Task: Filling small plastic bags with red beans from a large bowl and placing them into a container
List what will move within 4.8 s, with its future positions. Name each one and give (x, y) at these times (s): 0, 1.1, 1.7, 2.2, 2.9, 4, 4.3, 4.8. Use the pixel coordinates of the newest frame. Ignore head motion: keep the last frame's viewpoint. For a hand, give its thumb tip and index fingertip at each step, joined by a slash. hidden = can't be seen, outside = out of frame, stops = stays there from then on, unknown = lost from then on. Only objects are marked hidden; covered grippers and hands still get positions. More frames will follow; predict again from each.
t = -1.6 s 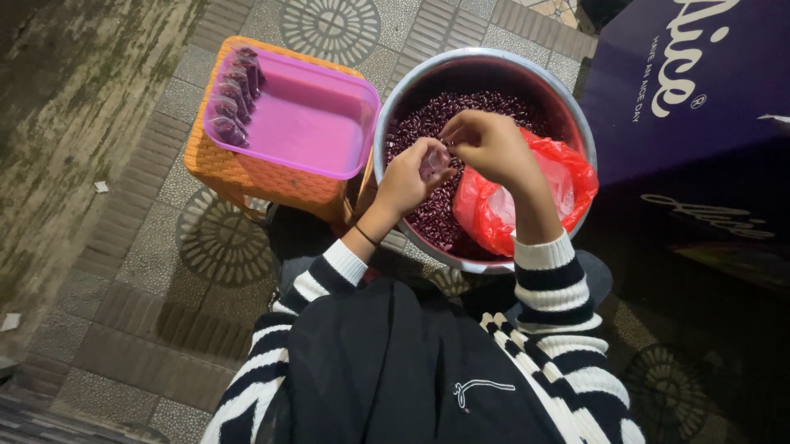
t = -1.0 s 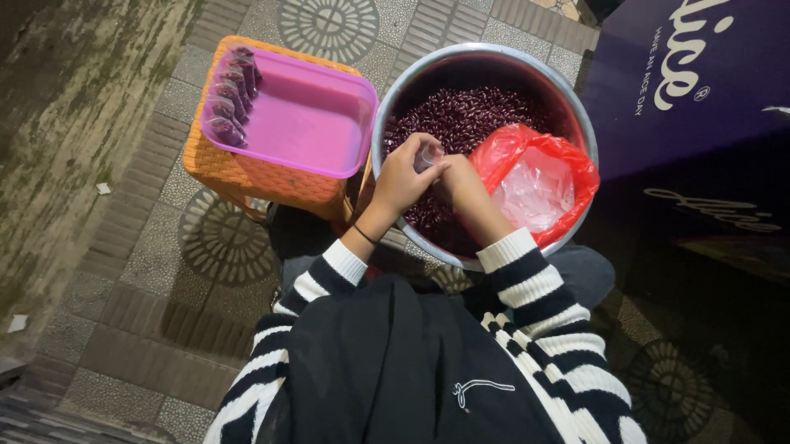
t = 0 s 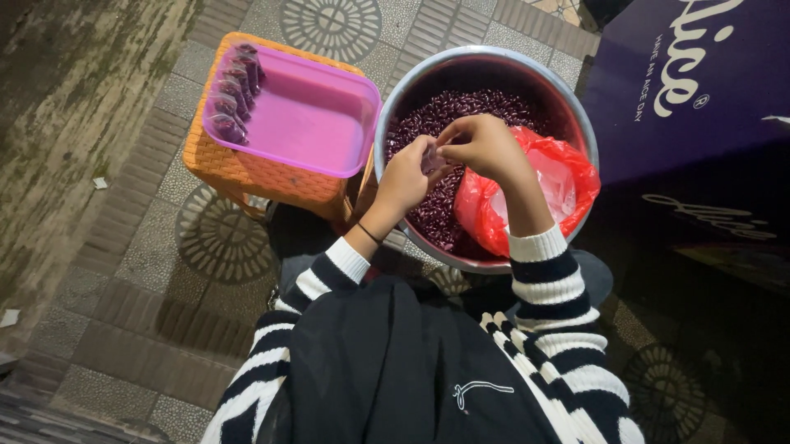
right hand: (440, 154)/(437, 142) (432, 192)/(437, 182) (441, 142)/(440, 129) (440, 150)/(430, 140) (422, 191)/(427, 176) (441, 148)/(436, 135) (458, 137)/(439, 127) (437, 180)/(427, 158)

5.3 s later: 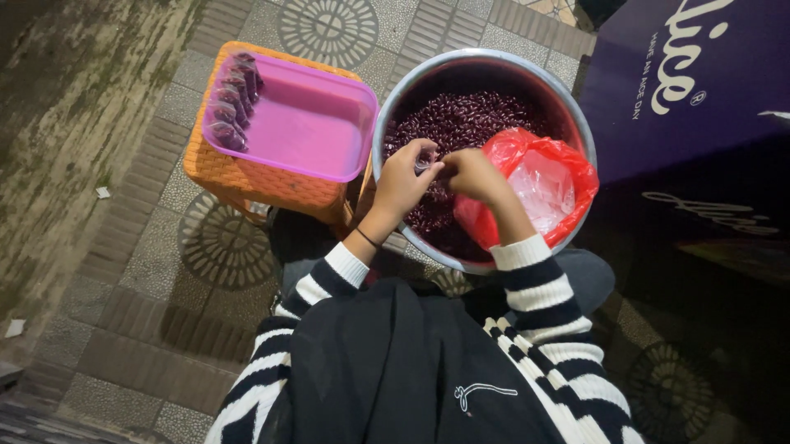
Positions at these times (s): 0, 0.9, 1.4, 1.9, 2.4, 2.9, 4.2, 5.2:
left hand: (443, 164)/(436, 146) (450, 165)/(438, 142) (440, 168)/(439, 148) (438, 166)/(444, 152) (436, 163)/(442, 154) (437, 171)/(440, 157) (424, 170)/(433, 165) (422, 170)/(433, 165)
right hand: (452, 182)/(439, 173) (429, 157)/(423, 144) (435, 165)/(431, 155) (428, 169)/(431, 159) (424, 169)/(432, 160) (436, 168)/(436, 157) (431, 175)/(438, 166) (436, 169)/(437, 162)

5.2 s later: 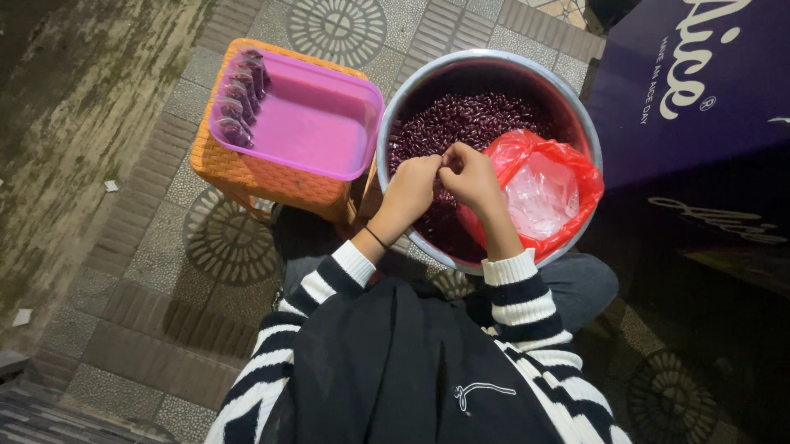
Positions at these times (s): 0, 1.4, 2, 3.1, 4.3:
small clear plastic bag of red beans: (441, 175) (443, 168) (439, 153) (430, 141) (431, 141)
left hand: (428, 172)/(439, 167) (449, 174)/(446, 157) (454, 156)/(441, 118) (438, 165)/(433, 128) (422, 146)/(435, 126)
right hand: (441, 171)/(442, 164) (467, 163)/(452, 156) (442, 173)/(442, 132) (449, 176)/(445, 161) (457, 173)/(453, 160)

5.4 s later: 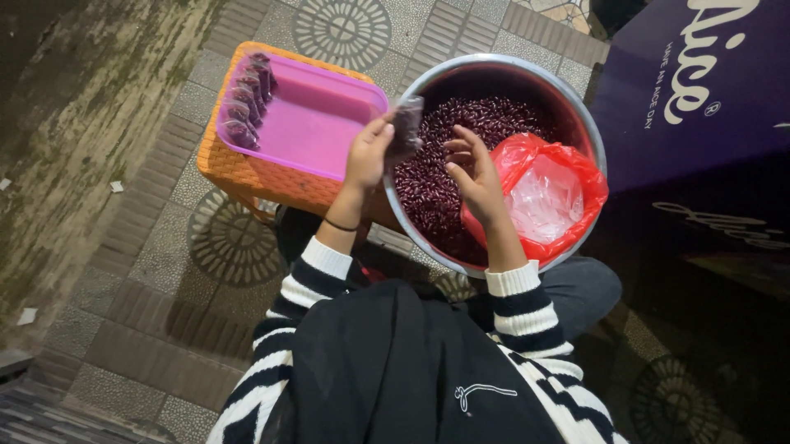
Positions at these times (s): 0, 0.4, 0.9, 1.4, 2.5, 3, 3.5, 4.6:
small clear plastic bag of red beans: (406, 128) (330, 103) (278, 83) (285, 79) (288, 76) stops
left hand: (396, 128)/(402, 110) (331, 110)/(320, 84) (290, 92)/(269, 74) (302, 77)/(280, 72) (326, 88)/(292, 89) (326, 79)/(277, 79) (330, 76)/(277, 74) (494, 206)/(504, 185)
right hand: (447, 166)/(457, 125) (442, 170)/(442, 140) (435, 173)/(431, 146) (430, 178)/(421, 155) (424, 186)/(415, 165) (425, 187)/(416, 168) (432, 178)/(420, 165) (561, 204)/(556, 203)

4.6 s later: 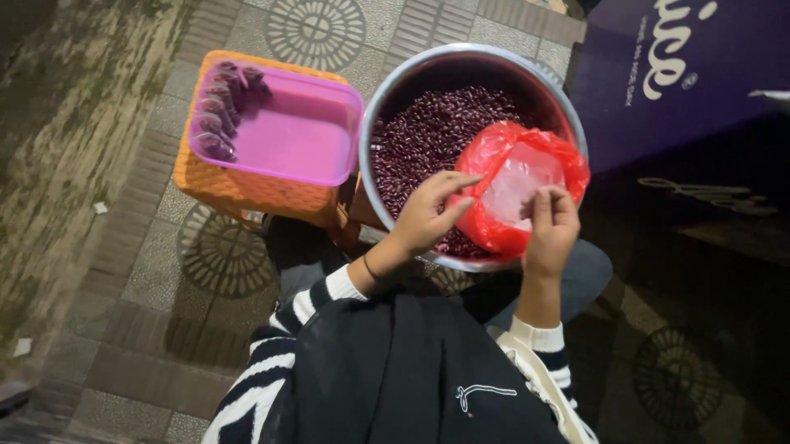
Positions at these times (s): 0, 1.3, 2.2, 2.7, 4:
small clear plastic bag: (528, 207) (434, 218) (434, 229) (431, 233) (416, 166)
left hand: (473, 201)/(482, 179) (442, 236)/(449, 202) (436, 223)/(439, 215) (440, 239)/(441, 217) (421, 171)/(416, 159)
right hand: (543, 192)/(538, 192) (441, 222)/(451, 220) (434, 224)/(430, 185) (440, 229)/(433, 174) (424, 177)/(421, 162)

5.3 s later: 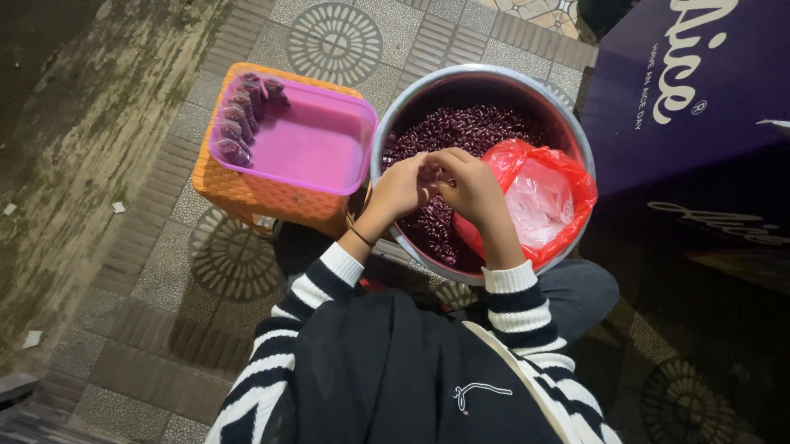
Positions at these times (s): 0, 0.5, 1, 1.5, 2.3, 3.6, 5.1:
right hand: (438, 184)/(426, 162) (456, 177)/(443, 156) (446, 191)/(439, 184) (428, 180)/(426, 161) (434, 202)/(431, 190) (452, 167)/(443, 147) (452, 166)/(434, 157)

